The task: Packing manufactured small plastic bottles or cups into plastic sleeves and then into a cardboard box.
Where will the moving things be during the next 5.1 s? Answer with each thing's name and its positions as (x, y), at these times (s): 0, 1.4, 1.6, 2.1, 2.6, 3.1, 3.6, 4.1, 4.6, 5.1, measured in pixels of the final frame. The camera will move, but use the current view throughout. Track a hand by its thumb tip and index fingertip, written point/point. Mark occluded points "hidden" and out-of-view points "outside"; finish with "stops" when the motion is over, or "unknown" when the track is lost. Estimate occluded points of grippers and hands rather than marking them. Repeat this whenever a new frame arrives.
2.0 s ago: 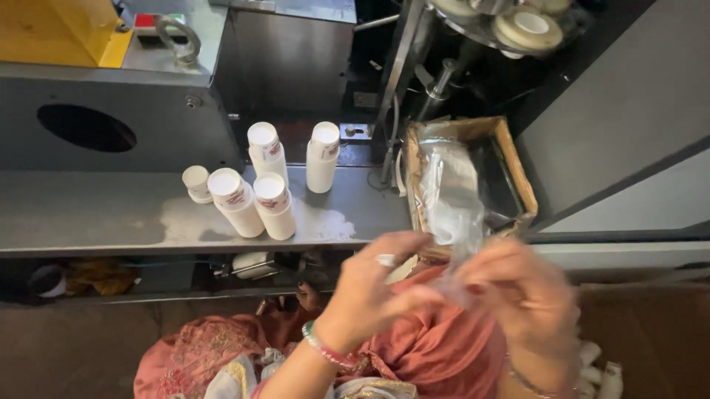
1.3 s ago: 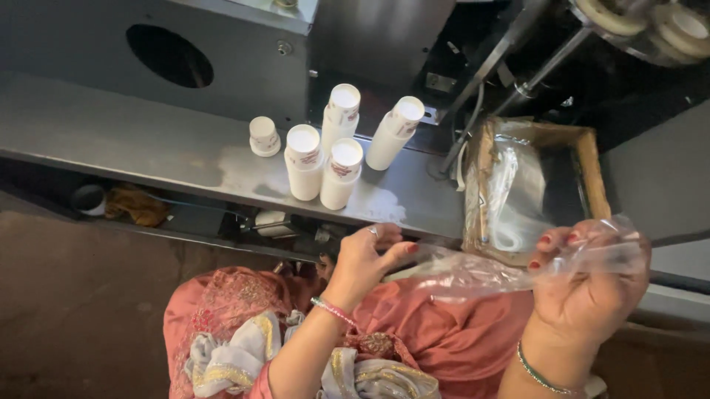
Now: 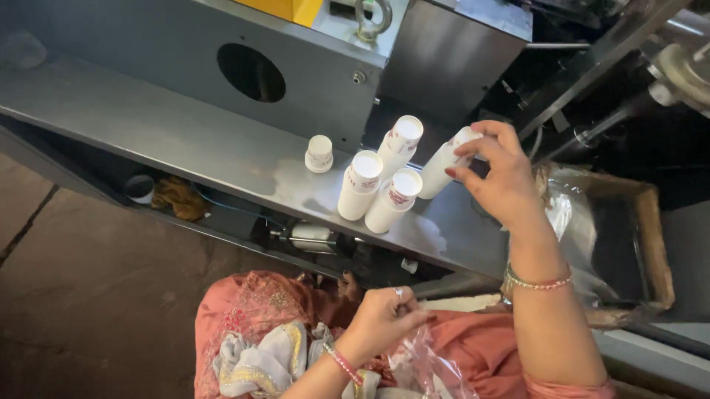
stack of white paper cups: (448, 164) (438, 231) (438, 231) (438, 231) (411, 312) outside outside hidden hidden hidden
clear plastic sleeve: (427, 366) (445, 369) (448, 375) (487, 262) (404, 337) (490, 375) outside hidden hidden hidden
clear plastic sleeve: hidden hidden hidden hidden hidden hidden hidden (567, 242) outside (539, 342)
left hand: (425, 313)/(410, 314) (436, 334)/(428, 350) (446, 356)/(430, 356) (436, 258)/(445, 254) (393, 262)/(395, 260) (481, 370)/(477, 346) (457, 312)/(458, 313) (553, 291)/(546, 288) (569, 277)/(572, 269) (510, 293)/(503, 290)
right hand: (458, 174)/(466, 161) (451, 334)/(448, 334) (434, 316)/(437, 315) (496, 221)/(499, 218) (429, 253)/(426, 244) (532, 323)/(536, 317) outside (568, 243)/(573, 238) outside (582, 341)/(566, 334)

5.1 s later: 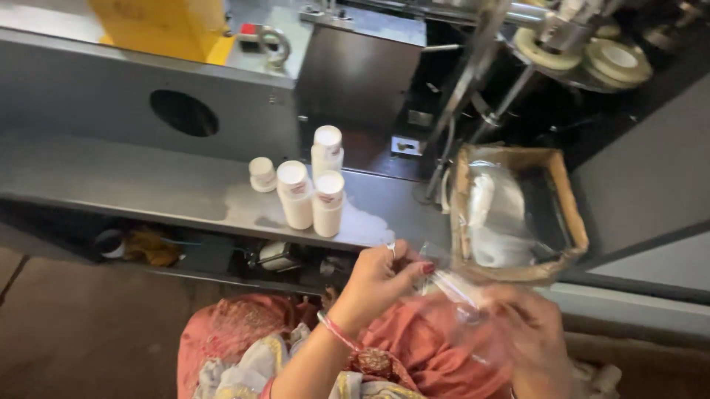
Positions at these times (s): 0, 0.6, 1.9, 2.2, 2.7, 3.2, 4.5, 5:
stack of white paper cups: (328, 203) (328, 203) (359, 301) (385, 344) (428, 355) hidden hidden hidden
stack of white paper cups: (327, 152) (327, 152) (327, 152) (327, 152) (327, 152) (327, 152) (327, 152) (335, 197)
clear plastic sleeve: (460, 308) (403, 328) (354, 319) (384, 338) (433, 350) hidden hidden hidden
clear plastic sleeve: hidden hidden hidden hidden hidden hidden (330, 307) (324, 276)
left hand: (428, 269)/(425, 268) (372, 278)/(367, 290) (342, 259)/(345, 253) (371, 273)/(374, 269) (451, 336)/(450, 318) (420, 292)/(419, 295) (307, 239)/(303, 244) (298, 230)/(295, 230)
right hand: (495, 300)/(484, 297) (413, 271)/(405, 276) (358, 244)/(354, 242) (389, 287)/(381, 281) (463, 356)/(475, 331) (534, 239)/(533, 232) (356, 207)/(356, 198) (329, 227)/(334, 198)

